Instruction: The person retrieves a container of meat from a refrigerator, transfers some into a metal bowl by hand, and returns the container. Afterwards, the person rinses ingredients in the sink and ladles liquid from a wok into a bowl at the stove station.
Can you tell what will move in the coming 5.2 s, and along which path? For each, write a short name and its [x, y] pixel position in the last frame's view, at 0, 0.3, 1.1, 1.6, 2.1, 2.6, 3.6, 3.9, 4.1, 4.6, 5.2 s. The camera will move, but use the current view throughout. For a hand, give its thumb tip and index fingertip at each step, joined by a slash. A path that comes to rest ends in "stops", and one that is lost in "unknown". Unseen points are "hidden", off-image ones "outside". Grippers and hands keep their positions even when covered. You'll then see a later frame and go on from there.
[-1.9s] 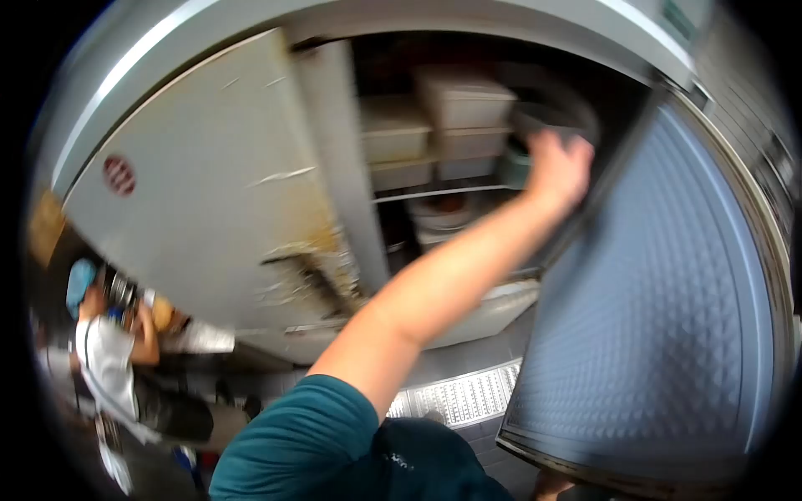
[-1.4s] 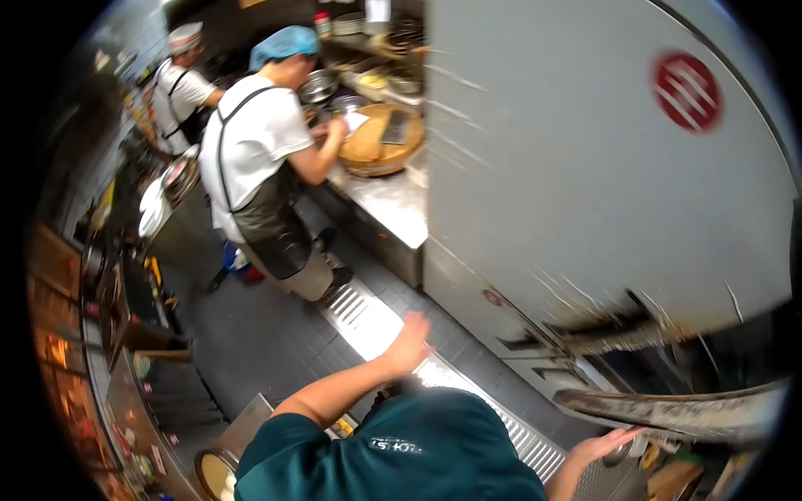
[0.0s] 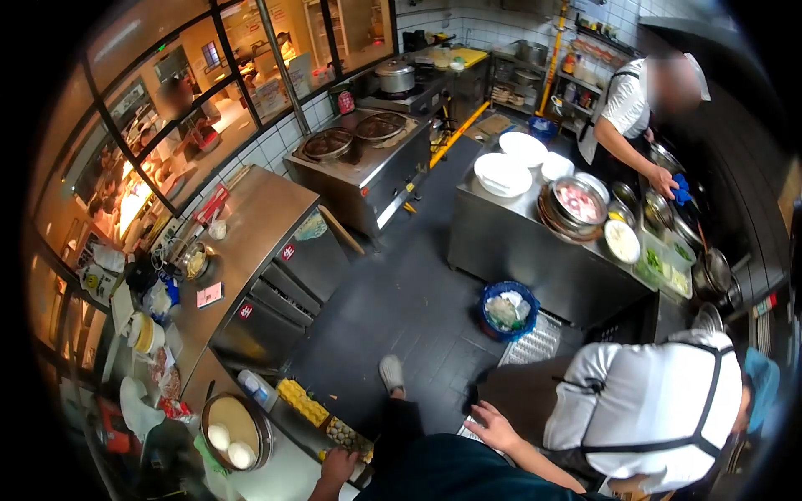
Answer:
left hand: [358, 458]/[347, 459] [321, 377]/[313, 374] [410, 142]/[411, 139] [463, 97]/[466, 96] [489, 73]/[489, 73] [457, 46]/[453, 44] [417, 33]/[415, 35] [411, 33]/[411, 34] [406, 36]/[406, 37] [412, 20]/[412, 20] [408, 18]/[406, 20]
right hand: [468, 424]/[475, 407] [418, 314]/[431, 298] [443, 125]/[442, 129] [476, 83]/[482, 86] [508, 77]/[511, 77] [513, 56]/[513, 54] [482, 46]/[479, 45] stops

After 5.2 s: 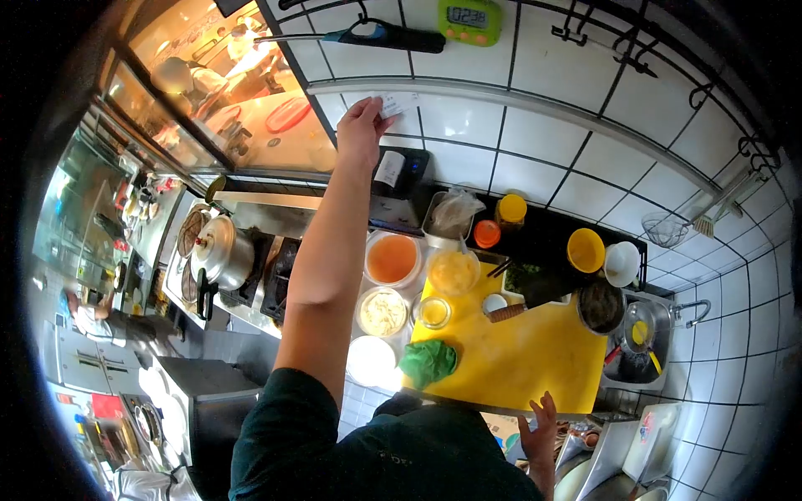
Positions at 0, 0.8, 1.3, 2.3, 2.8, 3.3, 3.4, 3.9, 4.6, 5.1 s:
white paper order ticket: [390, 168] [452, 120] [440, 111] hidden hidden hidden hidden hidden hidden hidden
small glass jar: [432, 312] [432, 312] [432, 312] [432, 312] [432, 310] [458, 335] [461, 338] [462, 335] [587, 448] [626, 454]
round jar lid: [494, 303] [494, 303] [494, 303] [494, 303] [493, 347] [501, 364] [501, 366] [543, 402] [605, 450] [631, 454]
left hand: [372, 100]/[377, 100] [436, 136]/[433, 137] [421, 114]/[421, 115] [423, 353]/[414, 327] [432, 332]/[428, 317] [454, 357]/[458, 336] [460, 359]/[461, 326] [467, 358]/[465, 322] [580, 468]/[607, 448] [634, 465]/[640, 460]
right hand: [521, 420]/[532, 404] [521, 418]/[533, 404] [524, 423]/[537, 409] [491, 343]/[490, 324] [488, 359]/[491, 343] [489, 371]/[501, 356] [488, 371]/[500, 360] [486, 381]/[507, 364] [589, 464]/[606, 445] [626, 455]/[639, 447]

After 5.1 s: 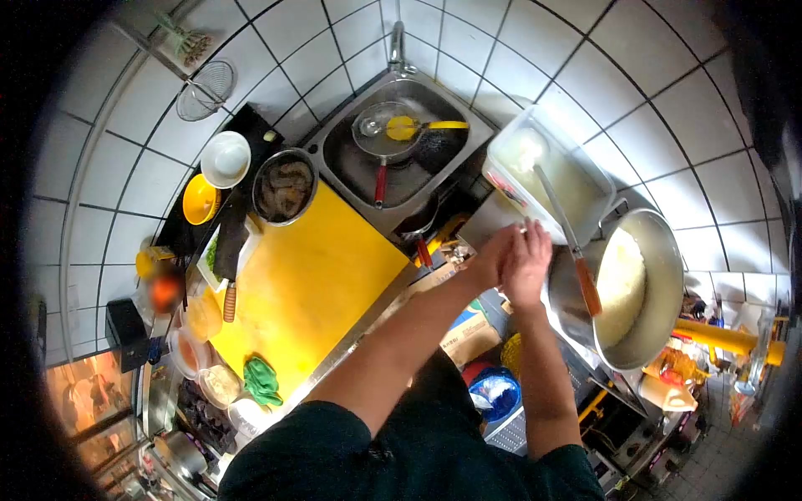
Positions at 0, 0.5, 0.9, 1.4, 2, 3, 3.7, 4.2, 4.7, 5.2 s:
steel saucepan with red handle: [386, 130] [386, 130] [386, 130] [386, 130] [386, 130] [386, 130] [386, 130] [386, 130] [386, 130] [378, 116]
ladle with yellow handle: [430, 125] [430, 125] [430, 125] [430, 125] [430, 125] [430, 125] [430, 125] [430, 125] [358, 159] [367, 167]
small yellow dish: [401, 128] [401, 128] [401, 128] [401, 128] [399, 132] hidden [193, 201] stops
steel wool scrubber: [434, 148] [434, 148] [434, 148] [434, 148] [434, 148] [434, 148] [434, 148] [427, 141] [454, 167] [399, 164]
left hand: [532, 253]/[537, 236] [364, 319]/[349, 287] [252, 333]/[228, 316] [292, 345]/[277, 325] [367, 193]/[357, 169] [347, 259]/[342, 240] [283, 348]/[271, 336] [325, 286]/[317, 267] [360, 147]/[354, 148] [373, 161]/[382, 171]
right hand: [512, 249]/[518, 224] [441, 255]/[442, 225] [350, 237]/[347, 205] [408, 146]/[418, 126] [405, 129]/[401, 124] [425, 138]/[426, 119] [181, 236]/[170, 227] [388, 146]/[388, 137] [436, 154]/[448, 143] [388, 136]/[393, 138]

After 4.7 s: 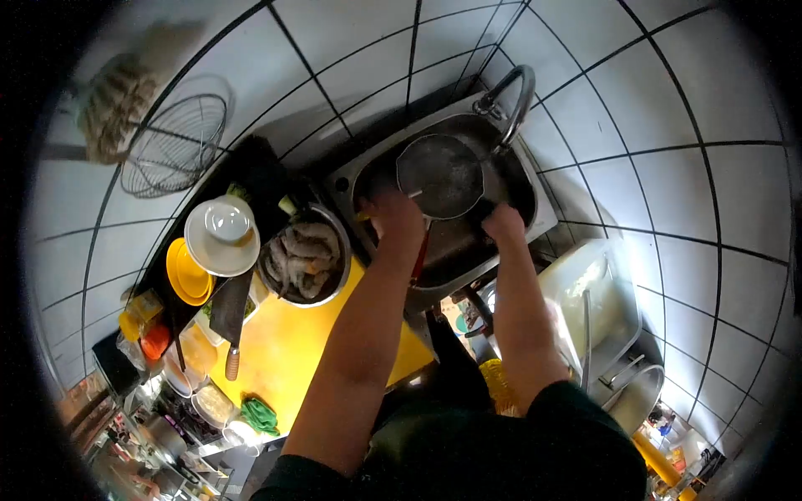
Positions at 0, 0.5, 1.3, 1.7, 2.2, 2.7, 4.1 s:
steel saucepan with red handle: [440, 175] [439, 174] [444, 177] [441, 178] [449, 180] [451, 194] [435, 226]
ladle with yellow handle: [395, 203] [400, 208] [408, 215] [406, 217] [415, 225] [405, 224] [414, 276]
steel wool scrubber: [490, 210] [431, 186] [433, 206] [428, 201] [422, 194] [449, 169] hidden
left hand: [407, 212]/[397, 203] [423, 248]/[429, 260] [431, 242]/[416, 251] [432, 237]/[421, 251] [441, 239]/[428, 247] [429, 258]/[411, 260] [422, 318]/[404, 288]
right hand: [487, 222]/[503, 209] [436, 177]/[439, 174] [424, 195]/[427, 189] [451, 143]/[459, 141] [422, 194]/[419, 186] [454, 184]/[440, 173] [530, 108]/[518, 105]

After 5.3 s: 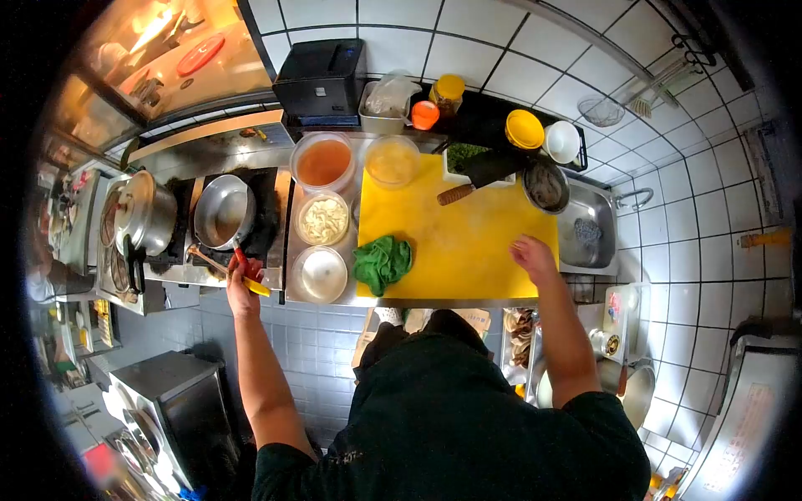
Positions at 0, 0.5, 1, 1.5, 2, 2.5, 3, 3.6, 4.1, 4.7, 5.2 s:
ladle with yellow handle: [228, 272] [232, 231] stops
clear plastic tub of yellow pieces: [392, 162] [392, 162] [392, 160] [395, 196] [492, 221] [595, 218] [604, 215] [601, 217] [600, 219] [616, 217] [615, 218]
left hand: [241, 264]/[238, 252] [240, 246]/[233, 243] [283, 263]/[264, 246] [367, 260]/[356, 246] [475, 234]/[460, 214] [589, 228]/[576, 209] [602, 225]/[600, 203] [603, 231]/[602, 212] [597, 237]/[594, 219] [600, 220]/[590, 214] [599, 223]/[591, 216]
right hand: [523, 235]/[518, 237] [441, 211]/[437, 215] [392, 187]/[399, 178] [400, 228]/[407, 220] [496, 260]/[503, 244] [588, 219]/[591, 211] [601, 215]/[593, 209] [586, 225]/[580, 216] [586, 226]/[579, 219] [631, 216]/[634, 208] [616, 217]/[614, 212]

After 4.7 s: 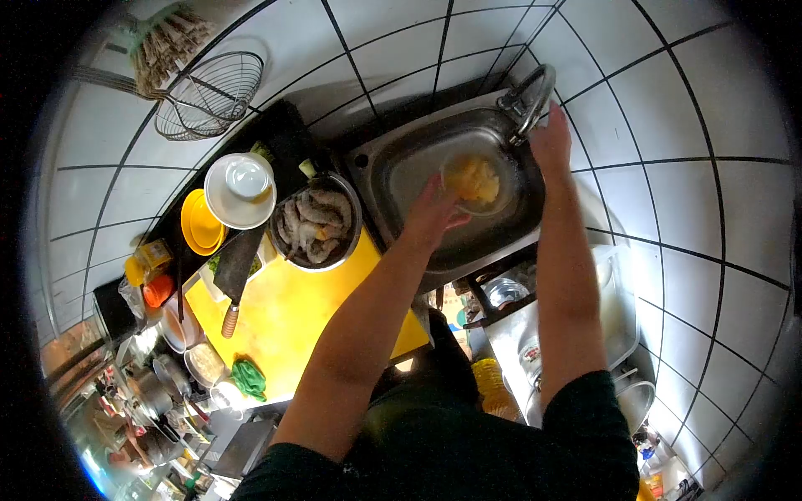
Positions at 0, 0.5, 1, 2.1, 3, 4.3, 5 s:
clear plastic tub of yellow pieces: [474, 182] [483, 175] [455, 198] [476, 188] [506, 336] [519, 348] [519, 348]
green cloth: [248, 378] [248, 378] [248, 378] [248, 378] [248, 378] [244, 375] [261, 364]
left hand: [454, 193]/[446, 176] [469, 186]/[459, 170] [446, 207]/[433, 195] [464, 202]/[450, 177] [485, 341]/[493, 318] [261, 405]/[243, 395] [256, 395]/[243, 387]
right hand: [545, 125]/[547, 103] [518, 138]/[512, 127] [510, 132]/[520, 123] [521, 119]/[527, 102] [525, 387]/[529, 375] [300, 380]/[305, 371] [340, 247]/[344, 239]

